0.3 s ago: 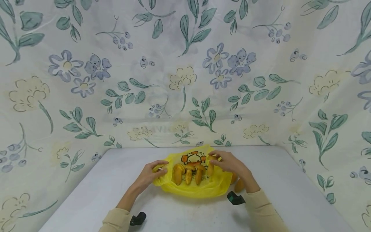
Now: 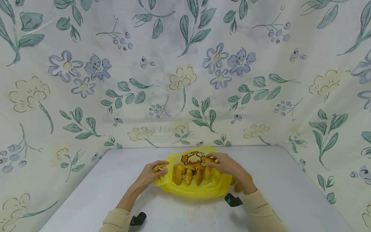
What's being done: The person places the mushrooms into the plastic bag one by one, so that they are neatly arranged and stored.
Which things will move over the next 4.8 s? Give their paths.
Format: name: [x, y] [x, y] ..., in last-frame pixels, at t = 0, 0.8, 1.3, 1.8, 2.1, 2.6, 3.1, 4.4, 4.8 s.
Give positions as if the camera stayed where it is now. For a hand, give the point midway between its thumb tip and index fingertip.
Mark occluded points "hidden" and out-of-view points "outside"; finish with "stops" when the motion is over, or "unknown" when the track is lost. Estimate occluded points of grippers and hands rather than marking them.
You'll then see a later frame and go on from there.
right hand: [197, 160] [195, 165] [195, 165] [194, 165] [194, 165] [196, 163] [196, 161] [205, 159] [209, 159]

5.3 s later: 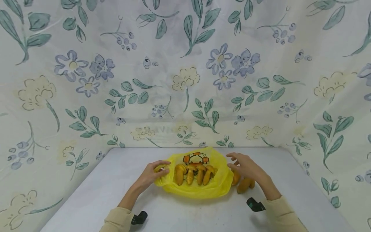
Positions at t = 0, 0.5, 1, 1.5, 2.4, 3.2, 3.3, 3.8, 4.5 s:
right hand: [217, 160] [223, 159] [229, 161] [230, 163] [227, 167] stops

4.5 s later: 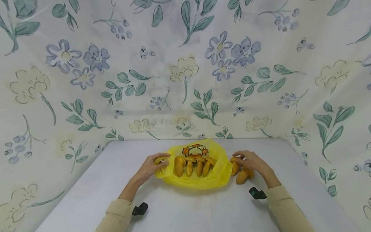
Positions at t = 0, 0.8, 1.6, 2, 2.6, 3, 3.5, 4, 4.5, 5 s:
yellow-brown mushroom: [235, 166] [236, 166] [236, 165] [236, 163] [236, 161] [237, 159] [238, 158] [236, 157] [234, 158] [231, 159]
right hand: [224, 159] [225, 158] [224, 157] [224, 155] [224, 153] [225, 151] [226, 150] [225, 149] [222, 150] [220, 151]

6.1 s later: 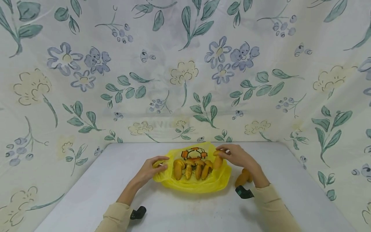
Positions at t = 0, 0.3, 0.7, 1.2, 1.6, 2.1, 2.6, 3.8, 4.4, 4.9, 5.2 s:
yellow-brown mushroom: [219, 160] [213, 161] [208, 161] [202, 163] [198, 164] [196, 165] [194, 165] [192, 166] stops
right hand: [207, 152] [203, 153] [197, 153] [192, 154] [188, 155] [185, 155] [183, 155] stops

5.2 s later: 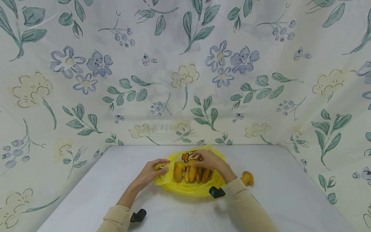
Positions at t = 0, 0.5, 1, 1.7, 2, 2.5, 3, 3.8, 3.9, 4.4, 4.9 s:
right hand: [183, 160] [184, 160] [188, 160] [194, 160] [199, 160] [206, 160] [213, 158] [223, 163] [224, 164] [227, 164] [230, 167]

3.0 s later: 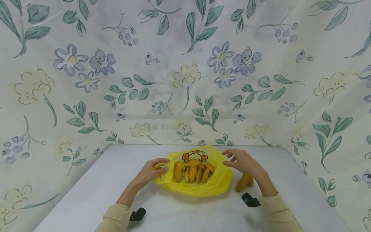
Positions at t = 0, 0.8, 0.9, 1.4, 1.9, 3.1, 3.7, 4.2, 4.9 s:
right hand: [213, 158] [223, 163] [224, 164] [227, 165] [230, 168] [235, 175] stops

